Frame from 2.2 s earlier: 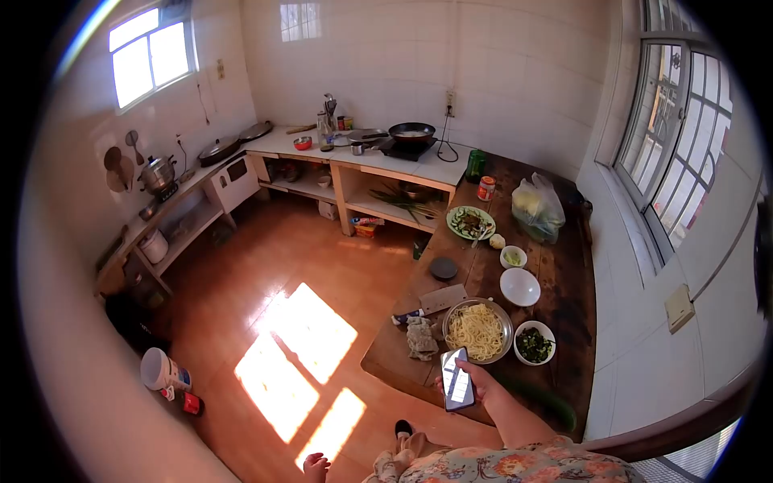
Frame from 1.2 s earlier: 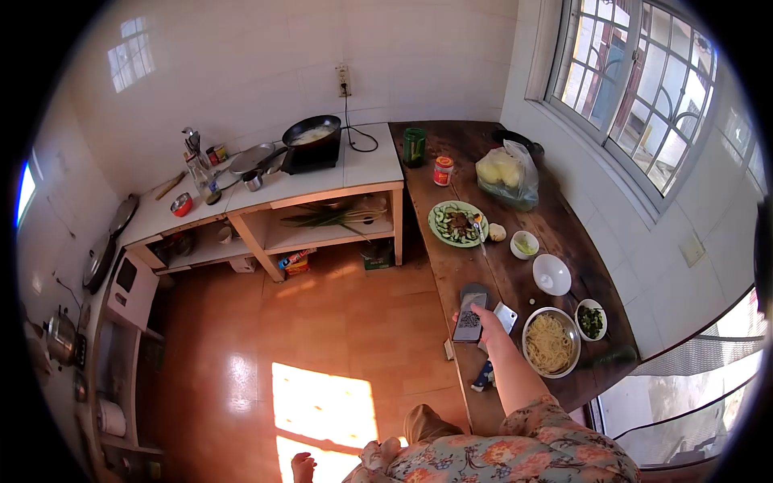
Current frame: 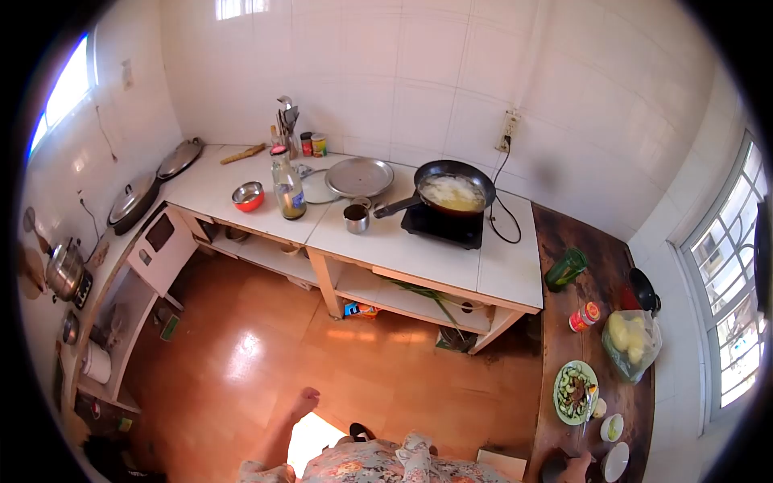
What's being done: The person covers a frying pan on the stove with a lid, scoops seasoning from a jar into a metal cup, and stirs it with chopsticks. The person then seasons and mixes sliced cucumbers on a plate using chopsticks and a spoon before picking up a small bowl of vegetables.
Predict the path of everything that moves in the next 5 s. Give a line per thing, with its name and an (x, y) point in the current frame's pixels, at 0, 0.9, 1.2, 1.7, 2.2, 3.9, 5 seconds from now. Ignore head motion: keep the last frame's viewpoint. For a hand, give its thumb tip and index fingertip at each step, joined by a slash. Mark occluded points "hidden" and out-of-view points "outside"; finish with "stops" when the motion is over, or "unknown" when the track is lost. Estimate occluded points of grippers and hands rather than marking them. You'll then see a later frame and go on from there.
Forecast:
glass jar with red lid: (287, 186) (287, 186) (288, 173) (283, 164) (316, 252) hidden hidden

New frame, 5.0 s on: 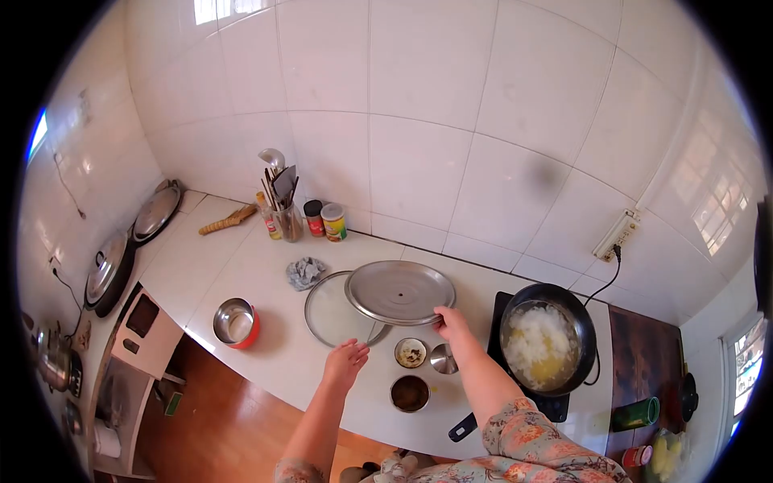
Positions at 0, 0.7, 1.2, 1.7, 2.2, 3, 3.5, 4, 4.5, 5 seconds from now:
steel lid with black knob: (400, 292) (551, 287) (549, 341) (548, 335) stops
left hand: (354, 334)/(357, 330) (560, 275)/(562, 267) (569, 337)/(571, 329) (485, 311)/(488, 298) (412, 405)/(405, 360) (406, 409)/(408, 364) (406, 407)/(407, 364) (405, 402)/(401, 360) (405, 402)/(399, 360) (388, 385)/(376, 342)
right hand: (434, 303)/(437, 305) (548, 389)/(529, 388) (559, 446)/(553, 439) (534, 423)/(523, 419) (439, 405)/(444, 386) (441, 397)/(436, 383) (444, 412)/(437, 396) (428, 402)/(434, 383) (413, 404)/(411, 389) (440, 423)/(446, 404)

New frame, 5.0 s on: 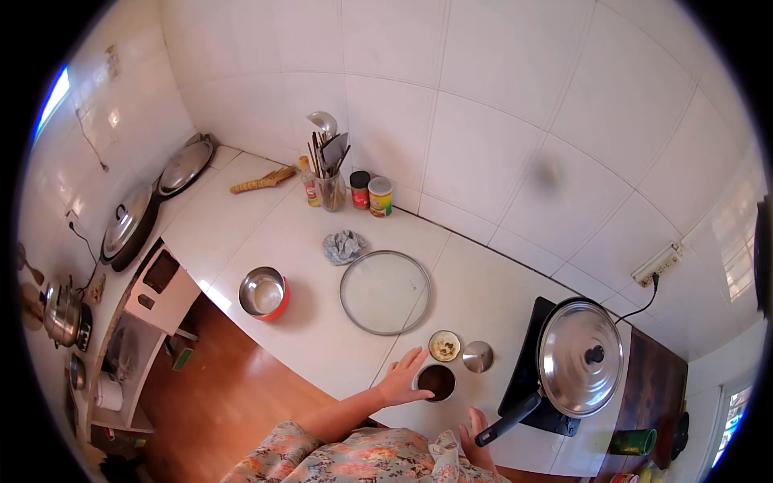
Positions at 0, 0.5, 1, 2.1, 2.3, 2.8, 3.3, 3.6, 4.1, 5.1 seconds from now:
pair of wooden chopsticks: hidden hidden (310, 142) (310, 230) (382, 367) (448, 415) (461, 412) (451, 409) (456, 412) (485, 391)
left hand: (427, 387)/(421, 344) (303, 185)/(304, 176) (320, 149)/(317, 150) (298, 214)/(303, 216) (373, 318)/(377, 324) (418, 387)/(441, 358) (423, 391)/(446, 360) stops
right hand: (465, 426)/(474, 410) (459, 443)/(458, 440) (423, 416)/(422, 415) (373, 373)/(399, 349) (375, 370)/(386, 349) (445, 400)/(451, 395) (453, 394)/(451, 395) (448, 395)/(449, 394) (450, 390)/(445, 391) (459, 377)/(458, 383)

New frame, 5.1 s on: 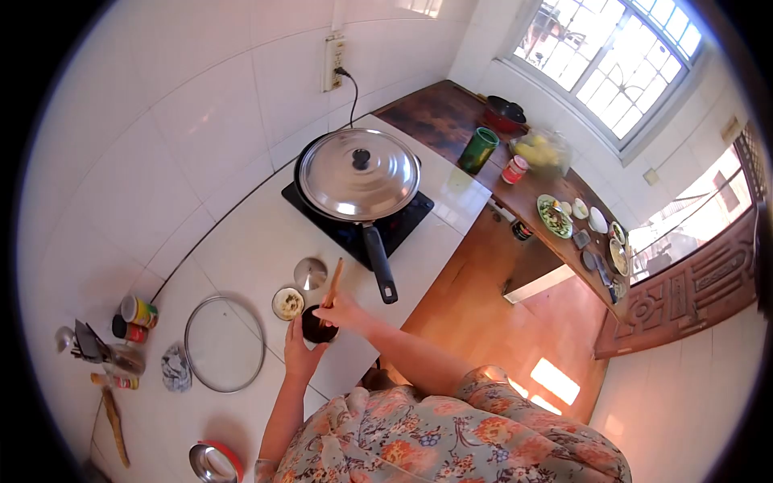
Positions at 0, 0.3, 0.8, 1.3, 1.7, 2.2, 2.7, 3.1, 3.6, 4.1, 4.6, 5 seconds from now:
metal cup: (319, 324) (323, 318) (330, 308) (330, 297) stops
pair of wooden chopsticks: (332, 290) (333, 280) (352, 267) (345, 262) (347, 259) (349, 246) stops
green jar: (478, 150) (478, 150) (478, 150) (478, 150) (478, 150) (478, 150) (479, 152) (500, 125) (405, 270) (325, 299) (319, 299) (327, 297)
yellow plastic scoop: hidden hidden hidden hidden hidden hidden hidden (523, 113) (467, 250) hidden hidden hidden
right hand: (315, 308)/(321, 310) (321, 304)/(326, 302) (336, 283)/(336, 281) (337, 271)/(341, 271) (412, 297)/(413, 295) (484, 146)/(500, 130) (483, 142)/(490, 122) (516, 125)/(519, 89) (505, 267)/(488, 181) (359, 302)/(332, 288) (354, 310)/(325, 298) (325, 322)/(296, 312)

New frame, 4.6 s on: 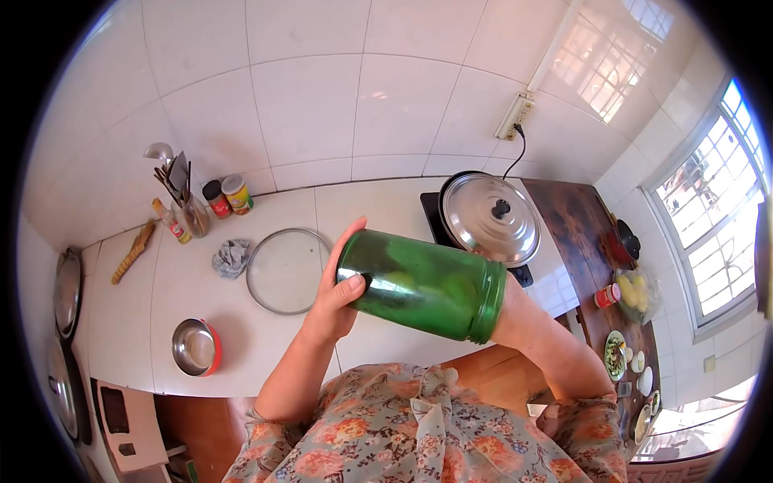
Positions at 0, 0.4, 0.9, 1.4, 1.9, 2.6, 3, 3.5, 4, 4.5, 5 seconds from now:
green jar: (420, 286) (423, 291) (423, 287) (403, 294) (388, 300) (373, 307) (361, 307) (340, 306) (341, 308) (336, 311) (335, 314)
yellow plastic scoop: hidden hidden hidden hidden (429, 307) (417, 309) (417, 306) (424, 298) (433, 300) (420, 305) (416, 296)
left hand: (357, 263)/(366, 223) (364, 248)/(386, 241) (378, 245)/(388, 238) unknown
right hand: (455, 305)/(443, 281) (430, 297)/(414, 276) (428, 310)/(418, 298) (424, 300)/(410, 289) (437, 304)/(425, 299) (435, 314)/(423, 309) (444, 317)/(434, 310) (444, 312)/(436, 305) (449, 315)/(443, 307) (433, 319)/(428, 311) (425, 320)/(424, 301)

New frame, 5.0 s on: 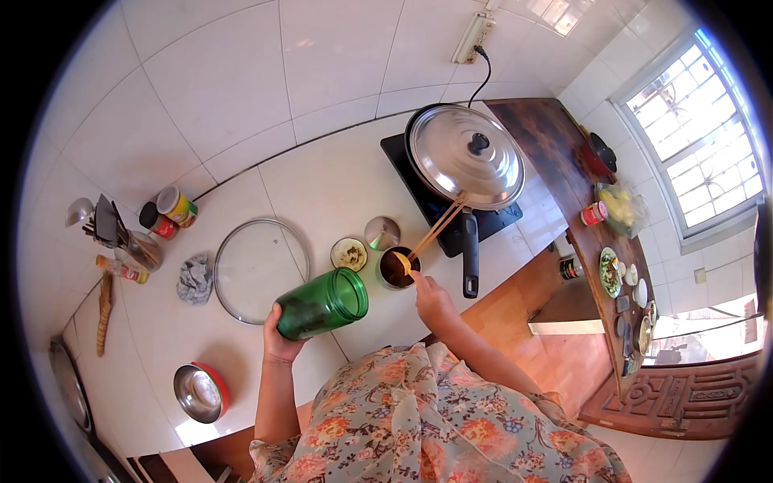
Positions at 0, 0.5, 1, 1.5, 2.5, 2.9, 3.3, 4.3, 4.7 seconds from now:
green jar: (321, 304) (324, 303) (327, 302) (347, 305) (349, 298) (322, 295) (323, 297) (345, 300) (331, 316)
yellow plastic scoop: (406, 266) (402, 268) (402, 264) (400, 275) (394, 298) (404, 280) (411, 269) (379, 300) (338, 315)
left hand: (275, 301)/(297, 293) (277, 300)/(299, 291) (281, 302)/(302, 291) (302, 289)/(321, 277) (299, 283)/(314, 273) (277, 289)/(295, 280) (278, 291)/(297, 282) (296, 293)/(322, 283) (282, 313)/(313, 303)
right hand: (422, 289)/(416, 270) (421, 295)/(412, 272) (425, 285)/(417, 267) (389, 305)/(376, 297) (406, 293)/(395, 293) (433, 287)/(423, 282) (433, 286)/(426, 275) (392, 300)/(388, 287) (373, 318)/(360, 285)

